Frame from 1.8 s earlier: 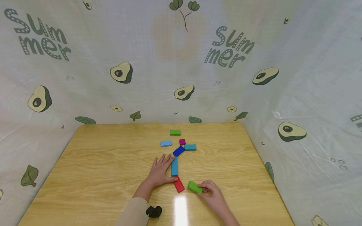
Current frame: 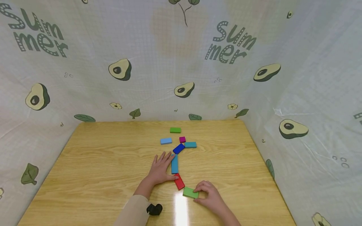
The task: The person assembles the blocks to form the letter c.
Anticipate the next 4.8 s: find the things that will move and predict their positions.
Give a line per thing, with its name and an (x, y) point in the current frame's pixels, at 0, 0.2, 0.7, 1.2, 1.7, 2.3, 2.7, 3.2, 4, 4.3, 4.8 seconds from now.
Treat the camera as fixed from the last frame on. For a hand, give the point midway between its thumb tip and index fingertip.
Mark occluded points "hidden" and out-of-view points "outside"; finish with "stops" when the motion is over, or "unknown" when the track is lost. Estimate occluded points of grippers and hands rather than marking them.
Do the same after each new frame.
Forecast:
green rectangular block: (191, 193) (191, 193) (191, 192) (192, 192) (192, 190) (194, 189) stops
right hand: (195, 201) (195, 200) (195, 200) (195, 198) (196, 197) (197, 194) stops

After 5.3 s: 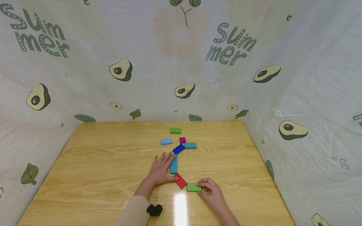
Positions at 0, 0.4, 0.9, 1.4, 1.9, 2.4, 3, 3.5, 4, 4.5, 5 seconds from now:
green rectangular block: (175, 131) (175, 131) (175, 131) (175, 131) (175, 131) (175, 131) (175, 131) (175, 131) (180, 132) (190, 134) (195, 139)
right hand: (198, 192) (200, 174) (190, 154) (183, 144) (175, 142) (172, 139) (175, 134) (176, 134) (182, 135) (191, 137) (197, 142)

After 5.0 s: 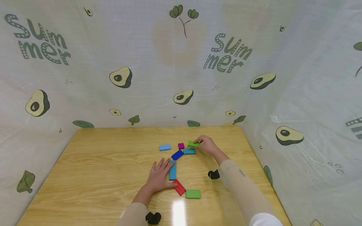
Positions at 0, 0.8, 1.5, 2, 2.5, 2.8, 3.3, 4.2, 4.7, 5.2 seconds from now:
green rectangular block: (194, 144) (201, 151) (203, 154) stops
right hand: (196, 147) (203, 154) (205, 157) stops

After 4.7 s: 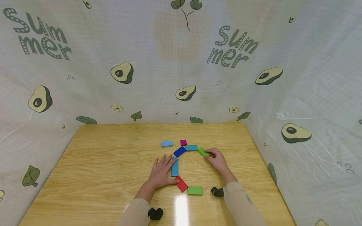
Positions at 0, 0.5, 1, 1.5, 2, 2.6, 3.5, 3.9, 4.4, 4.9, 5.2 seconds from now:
pale blue rectangular block: (167, 144) (167, 144) (167, 144) (167, 144) (167, 144) (166, 144) (167, 146) (173, 145) (185, 150) (196, 156) (203, 161)
right hand: (206, 156) (206, 156) (203, 150) (186, 147) (171, 147) (163, 146) (163, 148) (169, 148) (181, 152) (192, 159) (199, 163)

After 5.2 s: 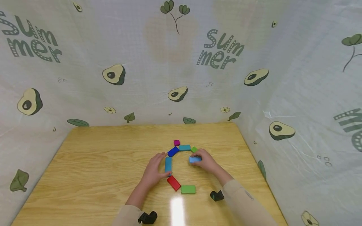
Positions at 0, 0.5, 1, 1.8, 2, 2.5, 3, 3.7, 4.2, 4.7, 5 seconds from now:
pale blue rectangular block: (196, 160) (201, 168) (201, 177) (202, 180) (202, 179) (201, 180) (202, 181) stops
right hand: (191, 162) (197, 171) (198, 180) (199, 182) (199, 182) (199, 183) (200, 184) (201, 186) stops

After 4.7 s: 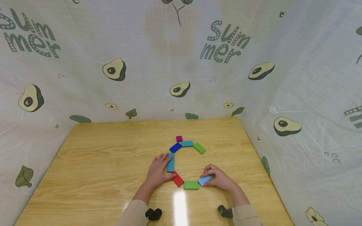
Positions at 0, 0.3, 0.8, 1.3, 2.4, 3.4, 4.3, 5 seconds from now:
right hand: (203, 184) (204, 184) (203, 185) (203, 185) (192, 150) (179, 142) stops

